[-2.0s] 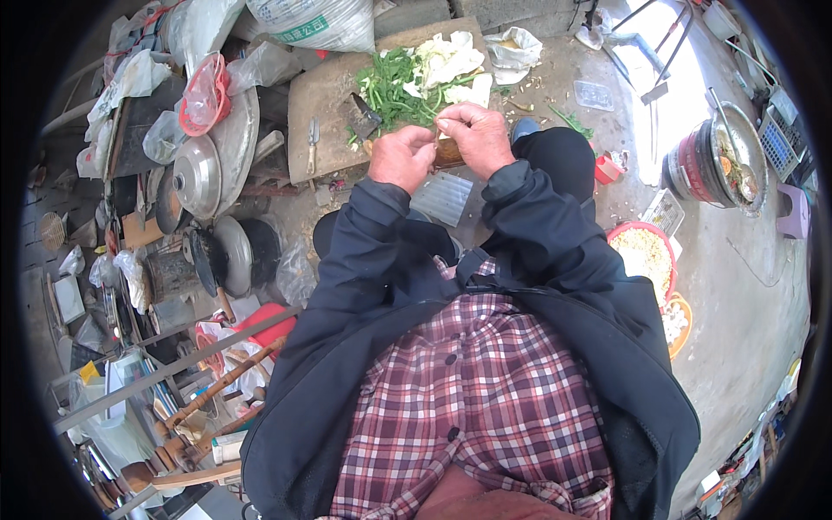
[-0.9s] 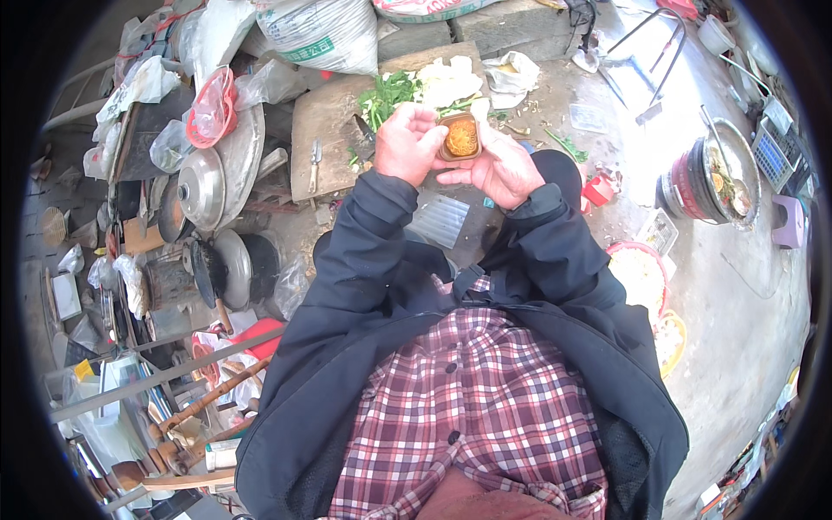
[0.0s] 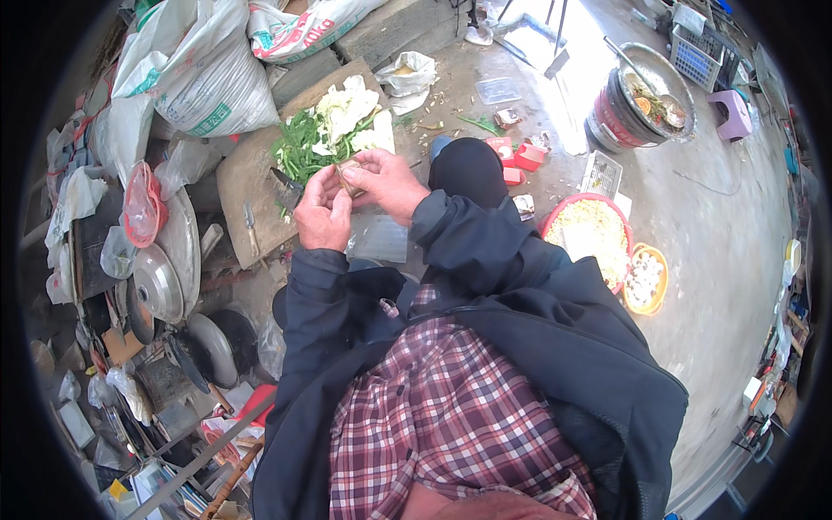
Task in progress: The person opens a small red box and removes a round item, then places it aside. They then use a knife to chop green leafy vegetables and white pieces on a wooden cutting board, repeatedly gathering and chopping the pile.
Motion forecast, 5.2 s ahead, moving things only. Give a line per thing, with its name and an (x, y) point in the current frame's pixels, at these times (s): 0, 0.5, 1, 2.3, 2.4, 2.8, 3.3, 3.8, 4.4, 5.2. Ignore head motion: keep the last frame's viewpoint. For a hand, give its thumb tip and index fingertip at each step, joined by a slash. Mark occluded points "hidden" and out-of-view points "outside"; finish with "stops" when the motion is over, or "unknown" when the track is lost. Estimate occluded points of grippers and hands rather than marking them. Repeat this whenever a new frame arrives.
round golden mooncake: (348, 178) (349, 170) (371, 158) (647, 115) (663, 105) hidden hidden hidden hidden hidden
small brown plastic tray: (350, 177) (366, 143) hidden hidden hidden hidden hidden hidden hidden hidden
cleaver with wooden handle: (285, 186) (285, 186) (285, 186) (285, 186) (285, 186) (285, 186) (290, 196) (267, 186) (271, 159) (279, 160)
left hand: (345, 187)/(333, 167) (353, 180)/(347, 161) (374, 168)/(367, 147) (324, 231)/(318, 226) (329, 230)/(323, 227) (315, 226)/(318, 237) (324, 228)/(310, 235) (289, 207)/(290, 214) (302, 184)/(296, 194) (311, 185)/(304, 194)
right hand: (349, 171)/(353, 160) (374, 158)/(377, 127) (398, 154)/(388, 132) (655, 104)/(649, 108) (679, 102)/(664, 109) (620, 96)/(606, 102) (448, 115)/(441, 121) (430, 138)/(434, 138) (428, 144)/(435, 146) (411, 147)/(417, 144)

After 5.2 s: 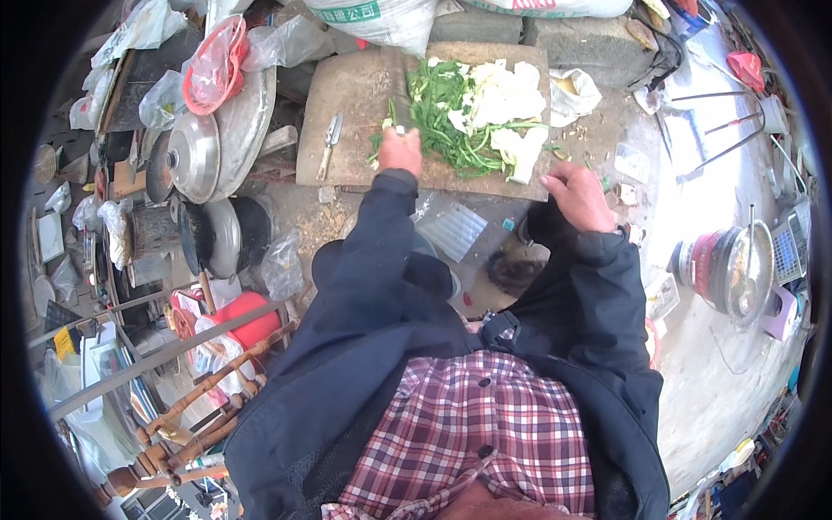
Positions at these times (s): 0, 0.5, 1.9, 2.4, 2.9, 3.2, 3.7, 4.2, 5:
cleaver with wooden handle: (399, 94) (436, 107) (481, 153) (508, 167) (469, 138) (444, 109) (426, 57) (432, 106) (443, 90)
pile of green and white leafy vegetables: (473, 114) (473, 114) (456, 112) (457, 115) (451, 110) (449, 103) (456, 102) (456, 102) (462, 109)
left hand: (415, 135)/(400, 138) (437, 135)/(418, 134) (455, 188)/(441, 182) (471, 209)/(462, 198) (445, 182)/(435, 173) (432, 145)/(420, 147) (435, 115)/(420, 117) (430, 122)/(415, 124) (439, 120)/(422, 119)
right hand: (547, 182)/(552, 180) (545, 179)/(552, 180) (566, 166)/(570, 168) (562, 164)/(566, 170) (559, 170)/(563, 174) (555, 172)/(561, 176) (550, 174)/(556, 176) (547, 176)/(552, 179) (546, 181)/(552, 183)

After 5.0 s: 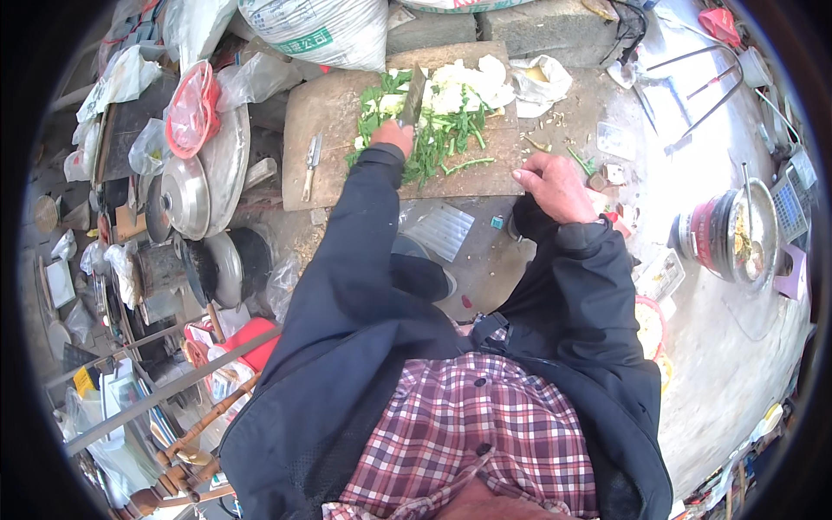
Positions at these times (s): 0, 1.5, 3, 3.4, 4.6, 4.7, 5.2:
cleaver with wooden handle: (412, 99) (368, 94) (454, 88) (486, 88) (422, 83) (416, 83) (404, 106)
left hand: (413, 130)/(397, 131) (381, 133)/(369, 137) (457, 133)/(443, 134) (486, 119)/(472, 119) (428, 126)/(415, 127) (425, 127)/(412, 129) (406, 131)/(393, 138)
right hand: (520, 174)/(528, 175) (516, 177)/(525, 177) (521, 117)/(532, 130) (531, 119)/(539, 132) (515, 125)/(523, 138) stops

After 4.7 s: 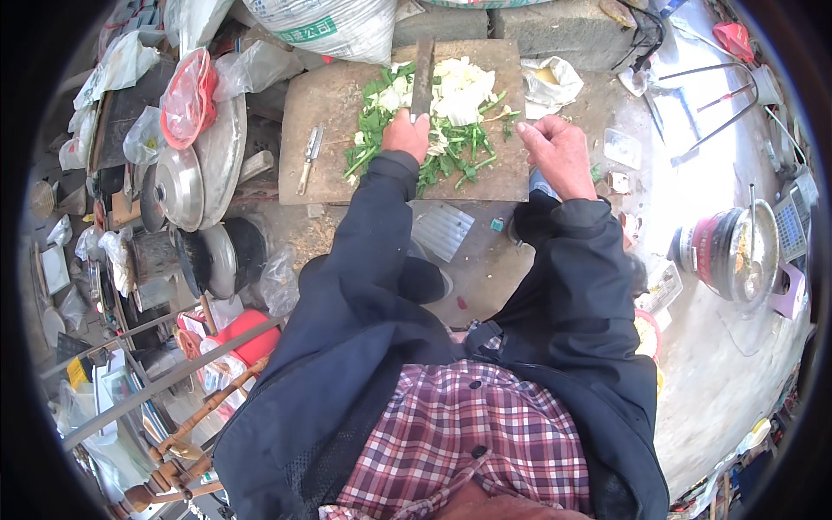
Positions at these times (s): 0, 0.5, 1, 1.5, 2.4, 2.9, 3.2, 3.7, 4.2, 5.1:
cleaver with wooden handle: (422, 78) (408, 101) (423, 68) (458, 97) (431, 74) (441, 91) (415, 100) (381, 84) (380, 109) (401, 81)
left hand: (429, 123)/(415, 124) (409, 127)/(396, 133) (426, 111)/(412, 113) (455, 130)/(438, 128) (432, 118)/(417, 116) (436, 121)/(420, 120) (411, 124)/(399, 130) (389, 125)/(377, 132) (385, 133)/(375, 145) (411, 126)/(398, 132)

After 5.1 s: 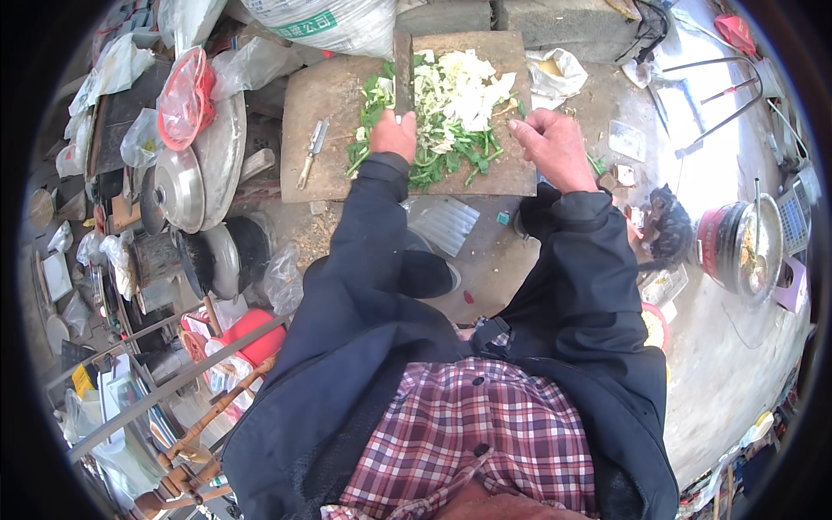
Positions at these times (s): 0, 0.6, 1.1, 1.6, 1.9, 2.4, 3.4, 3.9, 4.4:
cleaver with wooden handle: (403, 74) (452, 73) (436, 66) (405, 73) (385, 79) (387, 52) (393, 115) (344, 95) (385, 80)
left hand: (415, 119)/(401, 126) (446, 109)/(425, 109) (436, 92)/(420, 94) (391, 75)/(377, 69) (358, 101)/(353, 89) (362, 77)/(358, 73) (358, 135)/(359, 129) (321, 128)/(313, 121) (362, 116)/(352, 107)
right hand: (514, 124)/(525, 135) (521, 128)/(531, 138) (518, 132)/(529, 141) (518, 130)/(529, 140) (513, 125)/(523, 134) (512, 130)/(523, 139) (508, 128)/(516, 134) (516, 136)/(527, 145) (519, 141)/(530, 151)

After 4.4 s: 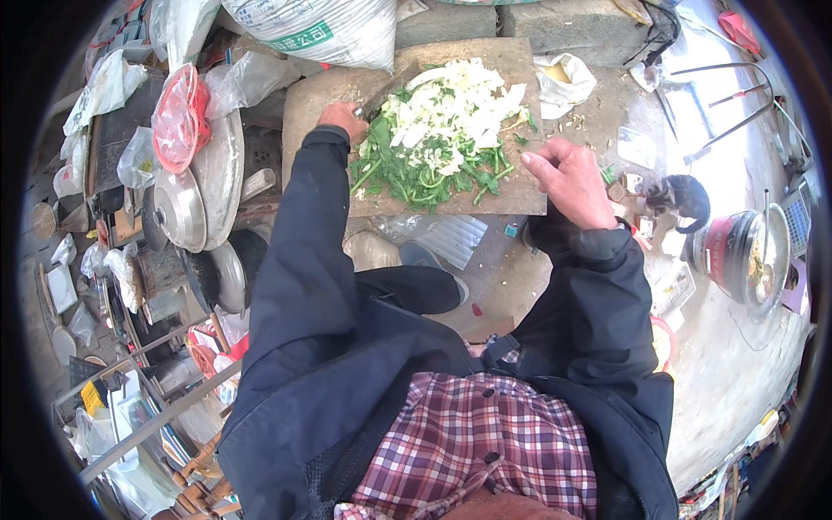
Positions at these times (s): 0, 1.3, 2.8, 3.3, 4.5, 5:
cleaver with wooden handle: (389, 87) (430, 82) (449, 115) (450, 105) (417, 104) (416, 98)
pile of green and white leafy vegetables: (441, 130) (441, 130) (441, 130) (441, 130) (439, 111) (436, 109)
left hand: (365, 126)/(355, 116) (434, 132)/(418, 131) (452, 147)/(437, 149) (453, 151)/(434, 150) (403, 138)/(386, 140) (422, 142)/(406, 145)

